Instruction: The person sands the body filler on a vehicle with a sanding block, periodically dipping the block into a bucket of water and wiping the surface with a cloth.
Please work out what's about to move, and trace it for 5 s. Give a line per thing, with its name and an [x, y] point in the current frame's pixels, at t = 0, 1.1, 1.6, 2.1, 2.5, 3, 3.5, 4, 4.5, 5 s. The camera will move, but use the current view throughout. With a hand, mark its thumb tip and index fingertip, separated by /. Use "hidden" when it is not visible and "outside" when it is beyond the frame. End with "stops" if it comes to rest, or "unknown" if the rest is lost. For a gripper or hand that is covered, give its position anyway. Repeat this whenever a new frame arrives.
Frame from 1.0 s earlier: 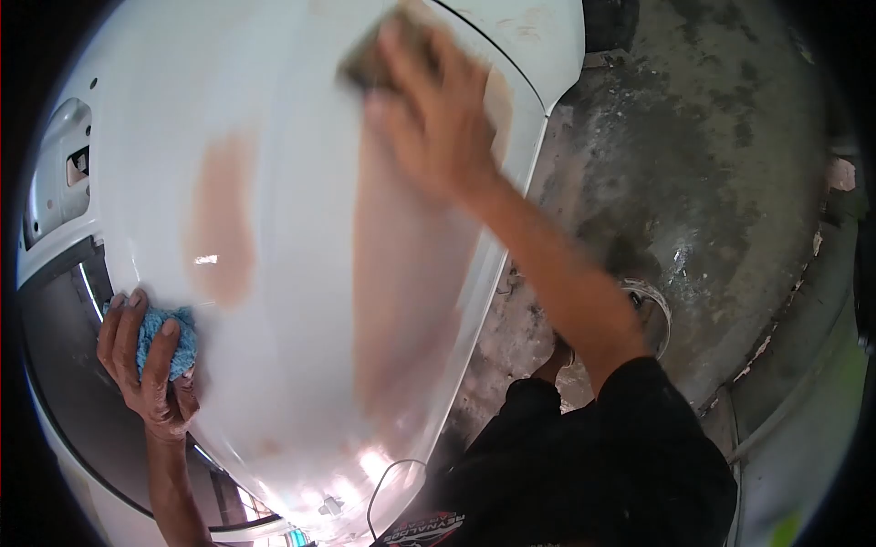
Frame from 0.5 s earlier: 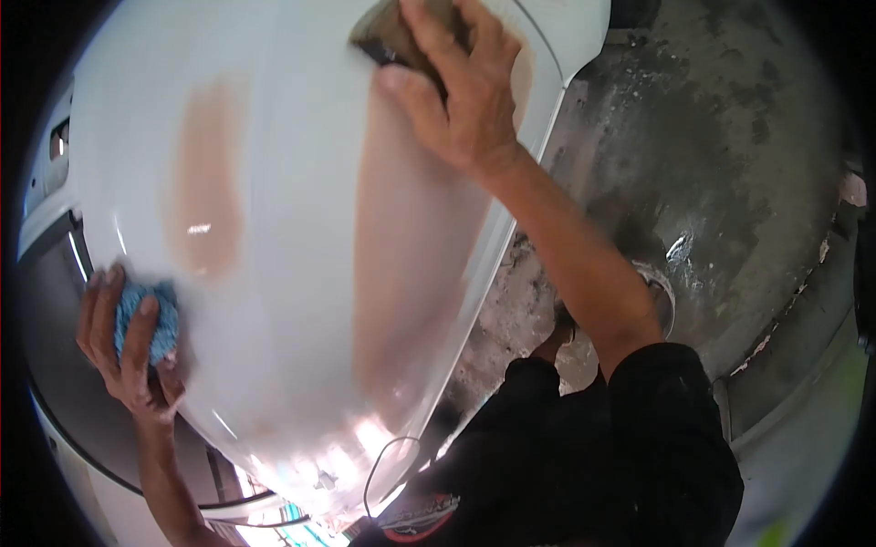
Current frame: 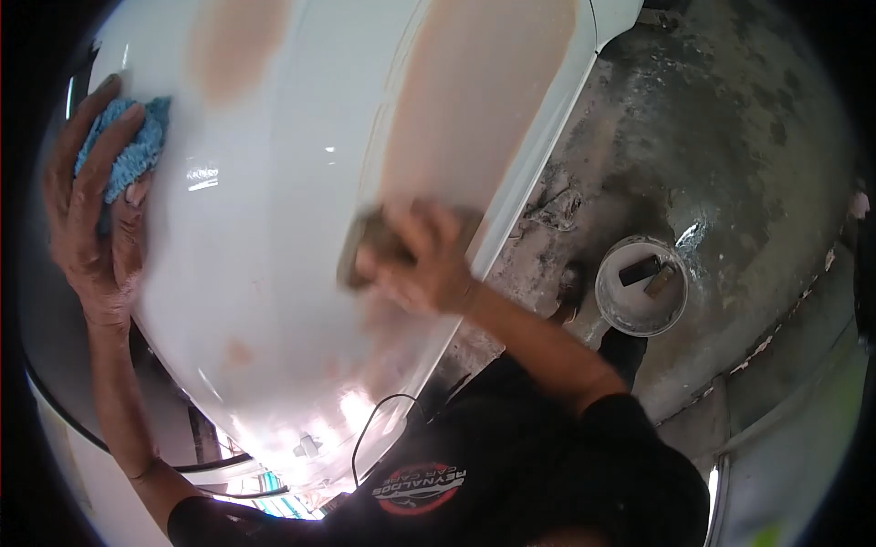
dark sanding block: [400, 246] [411, 300] [455, 193] [493, 49] outside [430, 47] [391, 339] [403, 264] [426, 116] [439, 99]
blue cloth: [123, 146] hidden [124, 123] [129, 160] [125, 160] [125, 154] [125, 160] stops
left hand: [133, 174]/[139, 119] [155, 217]/[145, 143] [128, 136]/[122, 100] [140, 182]/[131, 122] [139, 184]/[132, 127] [127, 182]/[129, 128] [176, 206]/[138, 138] [152, 183]/[128, 126] stops
right hand: [374, 253]/[361, 222] [395, 299]/[399, 277] [438, 218]/[460, 182] [466, 93]/[496, 44] [457, 34]/outside [412, 120]/[413, 74] [366, 355]/[352, 353] [383, 258]/[370, 232] [411, 147]/[437, 84] [433, 130]/[460, 67]

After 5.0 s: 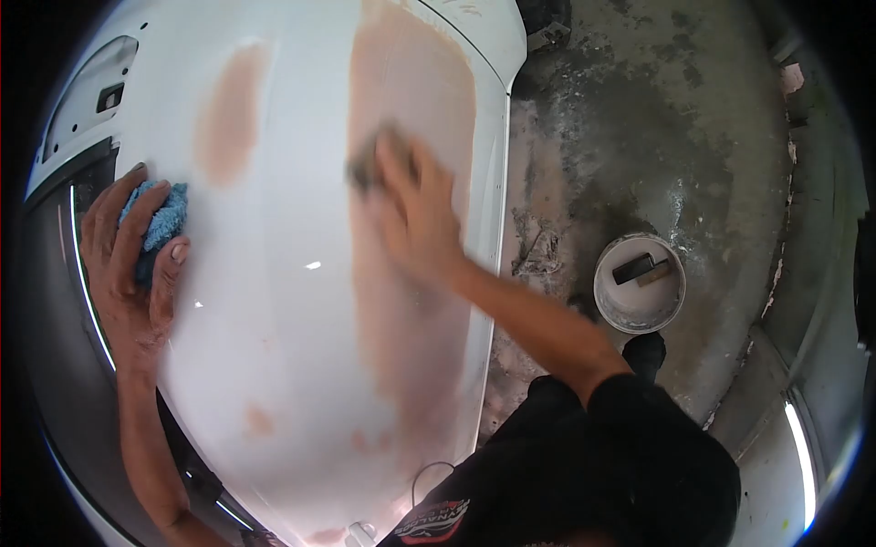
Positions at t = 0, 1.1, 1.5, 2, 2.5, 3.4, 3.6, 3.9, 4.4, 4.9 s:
dark sanding block: [376, 160] [409, 133] [449, 143] [459, 167] [447, 236] [426, 334] [418, 93] [416, 330] [379, 266] [363, 238]
blue cloth: [157, 219] [157, 233] [151, 227] [151, 227] [116, 221] [155, 228] [155, 223] [158, 226] [151, 225] [148, 228]
left hand: [179, 237]/[154, 189] [179, 245]/[155, 193] [169, 240]/[151, 188] [170, 249]/[154, 199] [125, 254]/[121, 229] [180, 250]/[154, 191] [180, 245]/[155, 188] [188, 250]/[158, 191] [200, 257]/[157, 199] [197, 262]/[153, 204]
right hand: [379, 185]/[383, 131] [403, 175]/[414, 128] [445, 178]/[460, 140] [456, 197]/[469, 163] [440, 268]/[447, 232] [409, 336]/[396, 311] [410, 140]/[417, 97] [398, 329]/[380, 308] [379, 271]/[372, 232] [370, 260]/[365, 208]

